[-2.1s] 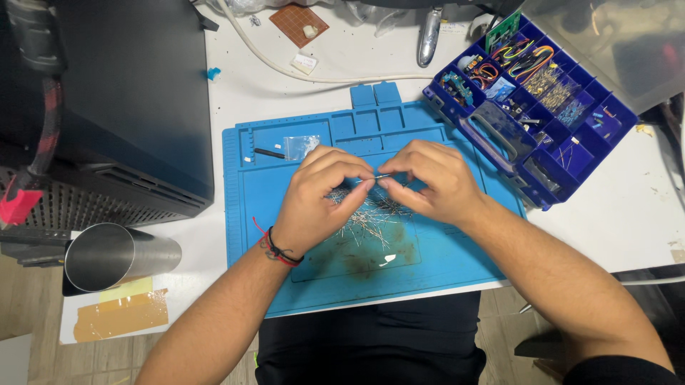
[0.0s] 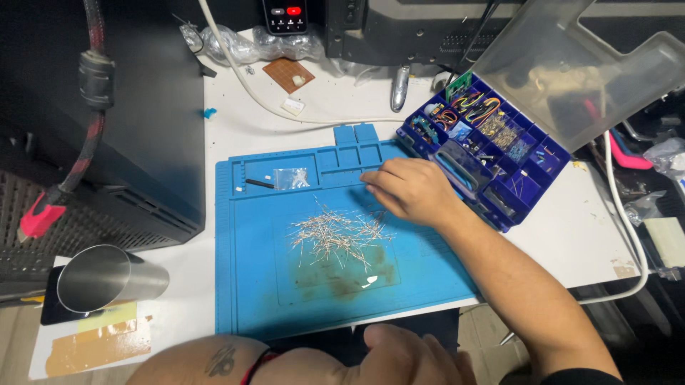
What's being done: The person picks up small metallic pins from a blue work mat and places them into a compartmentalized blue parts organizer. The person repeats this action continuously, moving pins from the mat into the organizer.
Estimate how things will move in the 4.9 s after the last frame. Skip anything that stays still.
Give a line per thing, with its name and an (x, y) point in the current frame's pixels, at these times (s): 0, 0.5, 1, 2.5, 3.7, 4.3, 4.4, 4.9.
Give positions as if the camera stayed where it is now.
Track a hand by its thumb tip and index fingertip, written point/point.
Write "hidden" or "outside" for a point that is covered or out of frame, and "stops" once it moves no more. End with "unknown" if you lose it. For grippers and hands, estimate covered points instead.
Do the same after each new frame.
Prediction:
right hand: (367, 186)/(366, 179) (369, 185)/(371, 151) (359, 203)/(355, 193) (407, 146)/(429, 101) (366, 196)/(369, 193) (363, 199)/(363, 191) (360, 204)/(360, 194) (362, 197)/(361, 197)

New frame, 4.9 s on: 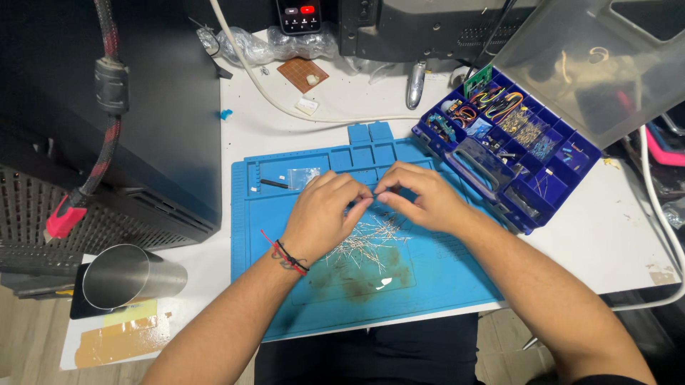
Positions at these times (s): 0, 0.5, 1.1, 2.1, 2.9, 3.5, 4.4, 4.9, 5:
thin metal pin: (375, 195) (375, 194) (371, 193) (533, 110) hidden hidden hidden hidden hidden
thin metal pin: hidden hidden hidden hidden hidden hidden (370, 198) (490, 114) (521, 105)
left hand: (367, 201)/(366, 198) (367, 201)/(370, 198) (371, 196)/(372, 190) (368, 191)/(372, 184) (363, 204)/(367, 196) (354, 199)/(352, 196) (361, 199)/(361, 197) stops
right hand: (377, 195)/(376, 194) (380, 189)/(377, 191) (371, 210)/(368, 169) (518, 122)/(547, 95) (520, 110)/(518, 101) (381, 201)/(388, 199) (376, 199)/(380, 194) (505, 112)/(496, 110) (533, 103)/(528, 102)

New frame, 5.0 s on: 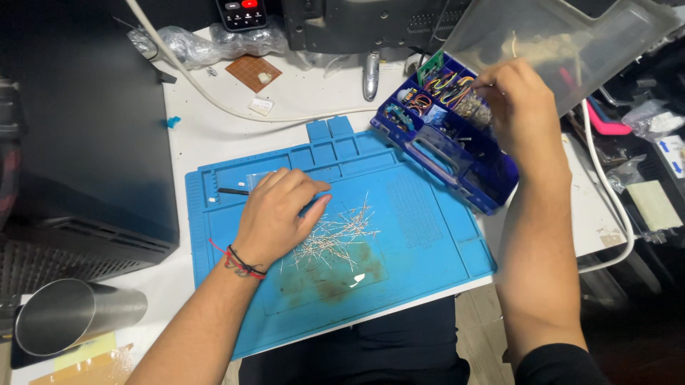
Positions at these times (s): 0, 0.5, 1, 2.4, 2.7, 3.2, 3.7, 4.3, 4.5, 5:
left hand: (327, 197)/(326, 191) (322, 202)/(317, 201) (320, 203)/(314, 204) (317, 205)/(305, 214) (316, 204)/(302, 212) (315, 204)/(304, 211) (308, 199)/(295, 205) (295, 209)/(297, 202) (298, 208)/(298, 211) (304, 190)/(302, 193)
right hand: (482, 85)/(476, 85) (506, 79)/(491, 67) (467, 92)/(463, 87) (454, 106)/(449, 103) (457, 102)/(453, 104) (487, 99)/(474, 93) (497, 89)/(480, 85) (321, 191)/(318, 184) (325, 188)/(319, 185) (329, 193)/(321, 183)

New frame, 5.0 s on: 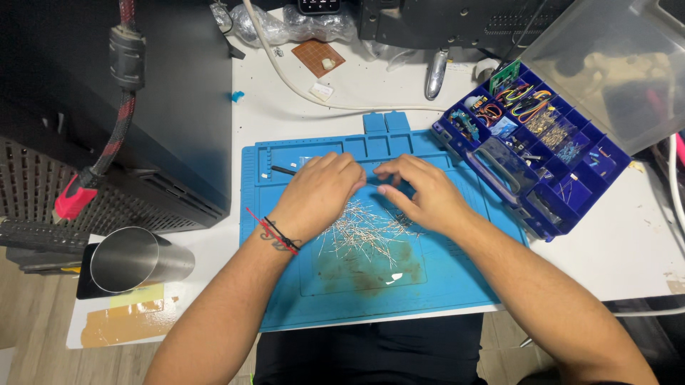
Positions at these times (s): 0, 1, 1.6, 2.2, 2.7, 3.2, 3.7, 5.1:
thin metal pin: (370, 178) (386, 187) (383, 181) (401, 163) (461, 126) (570, 108) (560, 108) hidden
left hand: (359, 180)/(354, 183) (378, 191)/(379, 191) (382, 185)/(385, 179) (349, 192)/(351, 192) (352, 186)/(350, 192) (358, 185)/(357, 182) (366, 182)/(376, 174) (391, 198)/(396, 196)
right hand: (382, 187)/(375, 175) (389, 184)/(386, 177) (377, 200)/(381, 155) (390, 178)/(411, 132) (436, 140)/(487, 96) (554, 115)/(598, 88) (537, 127)/(585, 88) (402, 191)/(400, 191)

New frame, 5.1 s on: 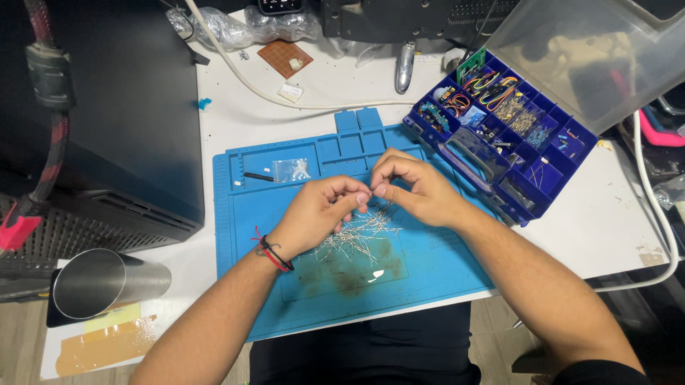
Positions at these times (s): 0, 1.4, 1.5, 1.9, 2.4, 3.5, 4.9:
thin metal pin: (371, 192) (373, 192) (373, 192) (397, 163) (537, 94) hidden hidden
left hand: (364, 195)/(370, 193) (364, 203)/(372, 197) (364, 203)/(372, 197) (363, 199)/(370, 193) (364, 198)/(367, 192) (343, 185)/(344, 176) (286, 188)/(283, 196)
right hand: (373, 188)/(372, 188) (375, 184)/(371, 187) (375, 183)/(371, 186) (405, 151)/(404, 152) (546, 85)/(544, 88) (526, 109)/(519, 78) (534, 89)/(531, 68)

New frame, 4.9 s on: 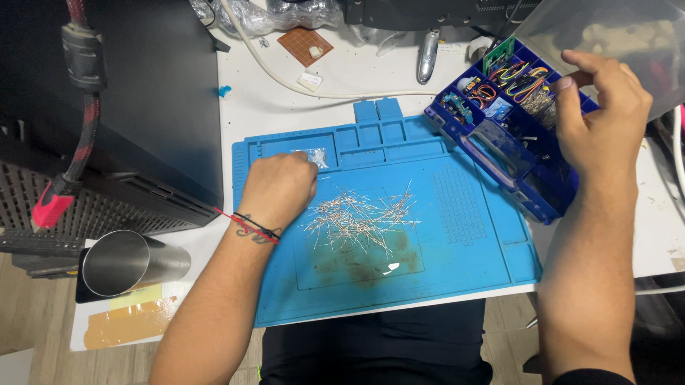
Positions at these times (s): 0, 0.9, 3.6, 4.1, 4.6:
left hand: (303, 177)/(300, 185) (379, 182)/(385, 183) (361, 164)/(363, 167) stops
right hand: (568, 79)/(566, 56) (375, 212)/(378, 161) unknown

